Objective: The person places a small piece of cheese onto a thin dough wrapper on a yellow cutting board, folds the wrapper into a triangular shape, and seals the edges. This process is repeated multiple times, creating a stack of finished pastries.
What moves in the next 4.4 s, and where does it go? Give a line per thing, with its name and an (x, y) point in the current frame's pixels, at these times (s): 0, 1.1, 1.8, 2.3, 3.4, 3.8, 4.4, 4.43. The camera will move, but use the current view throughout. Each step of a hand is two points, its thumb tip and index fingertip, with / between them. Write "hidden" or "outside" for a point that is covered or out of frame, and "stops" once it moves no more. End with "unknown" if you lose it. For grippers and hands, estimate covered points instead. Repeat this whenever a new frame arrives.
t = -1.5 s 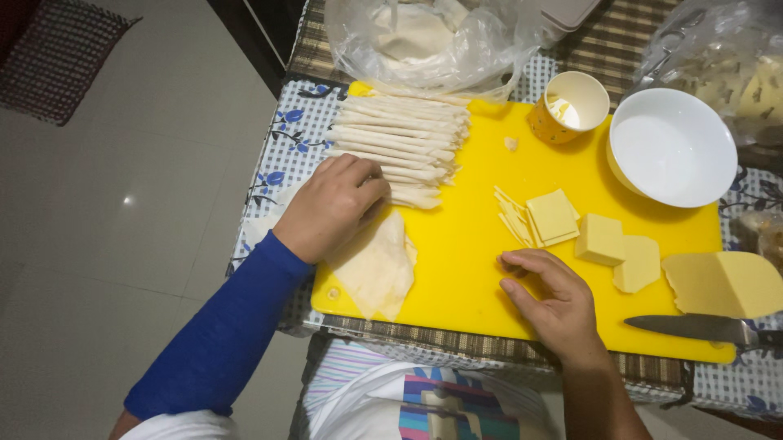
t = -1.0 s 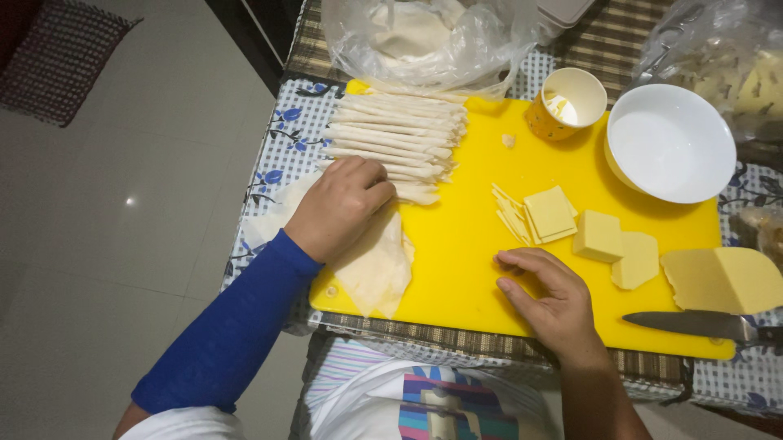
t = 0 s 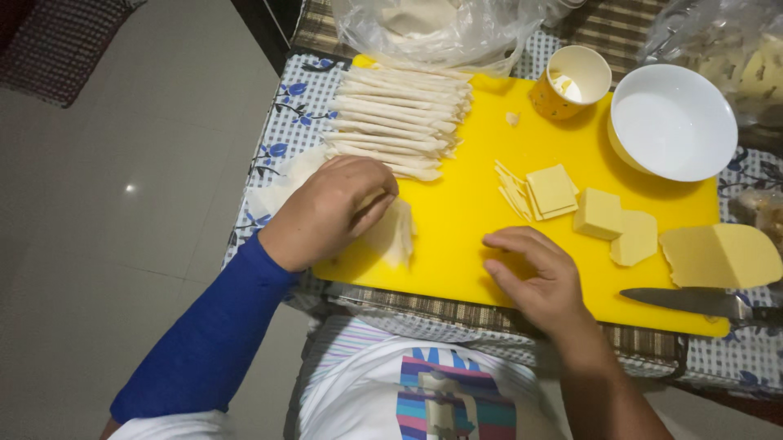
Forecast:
fan-shaped dough wrapper: (390, 232) (452, 245) (458, 258) (562, 176) (497, 251) stops
torn triangular dough wrapper: (396, 240) (441, 235) (442, 259) (379, 240) (372, 257) stops
left hand: (388, 202)/(387, 190) (427, 246)/(418, 212) (416, 251)/(407, 213) (359, 223)/(344, 188) (499, 167)/(499, 166) (500, 163)/(504, 160) (511, 167)/(507, 162) (513, 167)/(509, 162)
right hand: (488, 266)/(489, 239) (433, 273)/(444, 213) (495, 245)/(476, 225) (578, 222)/(578, 191) (565, 277)/(573, 260) stops

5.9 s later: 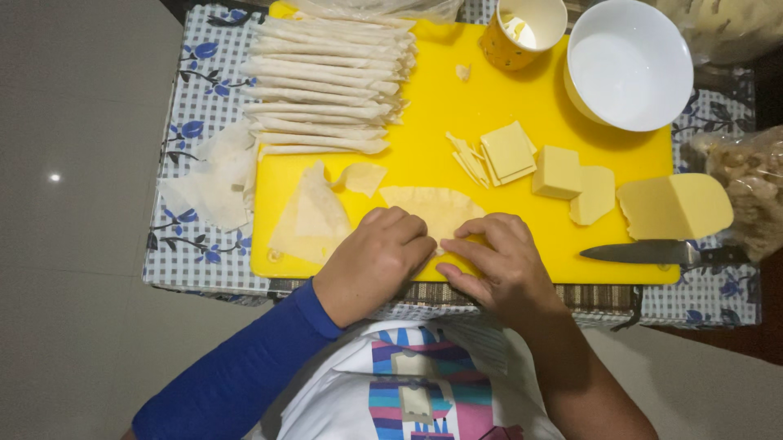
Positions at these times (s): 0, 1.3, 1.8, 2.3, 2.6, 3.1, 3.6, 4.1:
left hand: (431, 258)/(426, 251) (426, 272)/(429, 261) (429, 269)/(431, 258) (416, 263)/(424, 242) (405, 265)/(420, 242) (413, 268)/(410, 240) (406, 267)/(401, 235) (407, 277)/(399, 242)

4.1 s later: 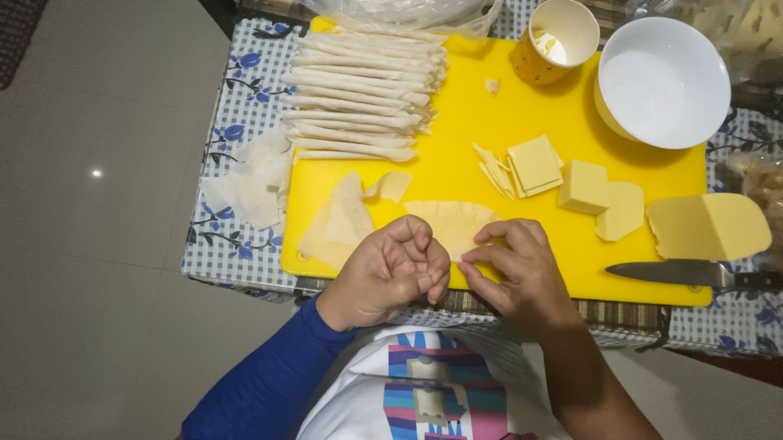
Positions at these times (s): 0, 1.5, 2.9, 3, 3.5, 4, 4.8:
left hand: (428, 284)/(422, 249) (260, 192)/(259, 181) (440, 275)/(439, 259) (441, 279)/(438, 262) (447, 269)/(442, 258) stops

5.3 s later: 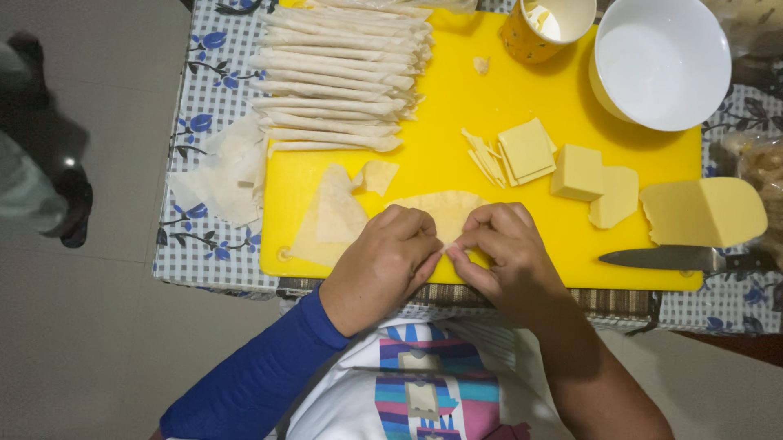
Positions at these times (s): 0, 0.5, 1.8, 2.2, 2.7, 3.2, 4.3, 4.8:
left hand: (439, 262)/(435, 253) (440, 260)/(433, 252) (430, 267)/(434, 257) (437, 267)/(440, 252) (440, 263)/(449, 244) (433, 269)/(440, 257) (441, 261)/(431, 260) (438, 259)/(433, 254)

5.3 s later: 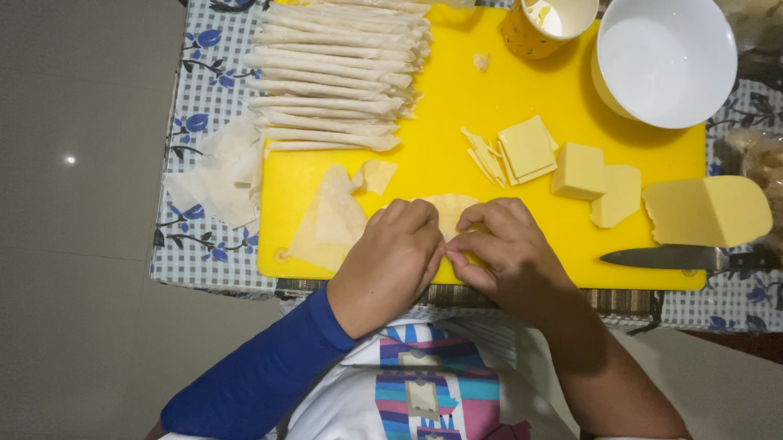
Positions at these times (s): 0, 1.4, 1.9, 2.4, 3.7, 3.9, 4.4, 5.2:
fan-shaped dough wrapper: (448, 214) (449, 212) (437, 210) (442, 211) (445, 216) (445, 213) (445, 207) (435, 231)
left hand: (441, 255)/(434, 245) (440, 257)/(437, 245) (441, 292)/(452, 243) (449, 285)/(450, 241) (476, 303)/(464, 217) (482, 304)/(467, 210) (488, 298)/(477, 197) (434, 297)/(435, 249)
right hand: (456, 260)/(457, 245) (457, 255)/(458, 239) (457, 257)/(459, 236) (467, 257)/(467, 242) (498, 256)/(504, 235) (498, 256)/(504, 235) (477, 242)/(480, 226) (500, 247)/(506, 225)

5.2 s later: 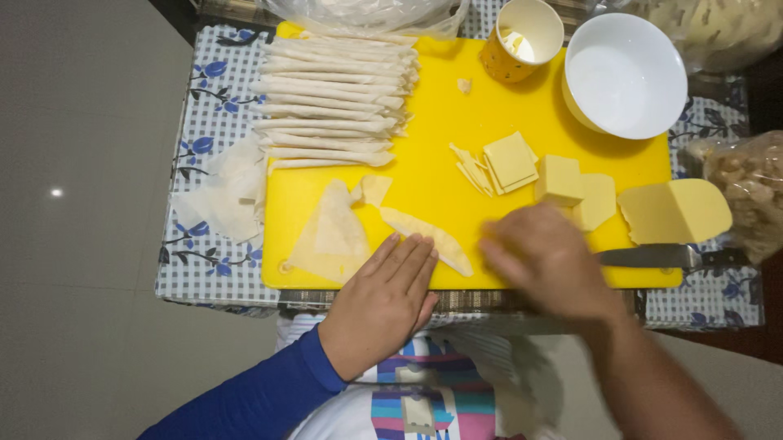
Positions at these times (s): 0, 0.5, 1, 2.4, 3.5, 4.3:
fan-shaped dough wrapper: (428, 237) (427, 241) (430, 240) (429, 242) (448, 213) (460, 218)
left hand: (430, 299)/(428, 254) (439, 302)/(434, 248) (443, 304)/(435, 249) (452, 321)/(437, 238) (492, 298)/(468, 192) (444, 219)/(443, 207)
right hand: (489, 250)/(493, 229) (605, 114)/(618, 100) (524, 286)/(499, 205) (495, 317)/(487, 243) (495, 271)/(502, 230) (510, 258)/(515, 235)

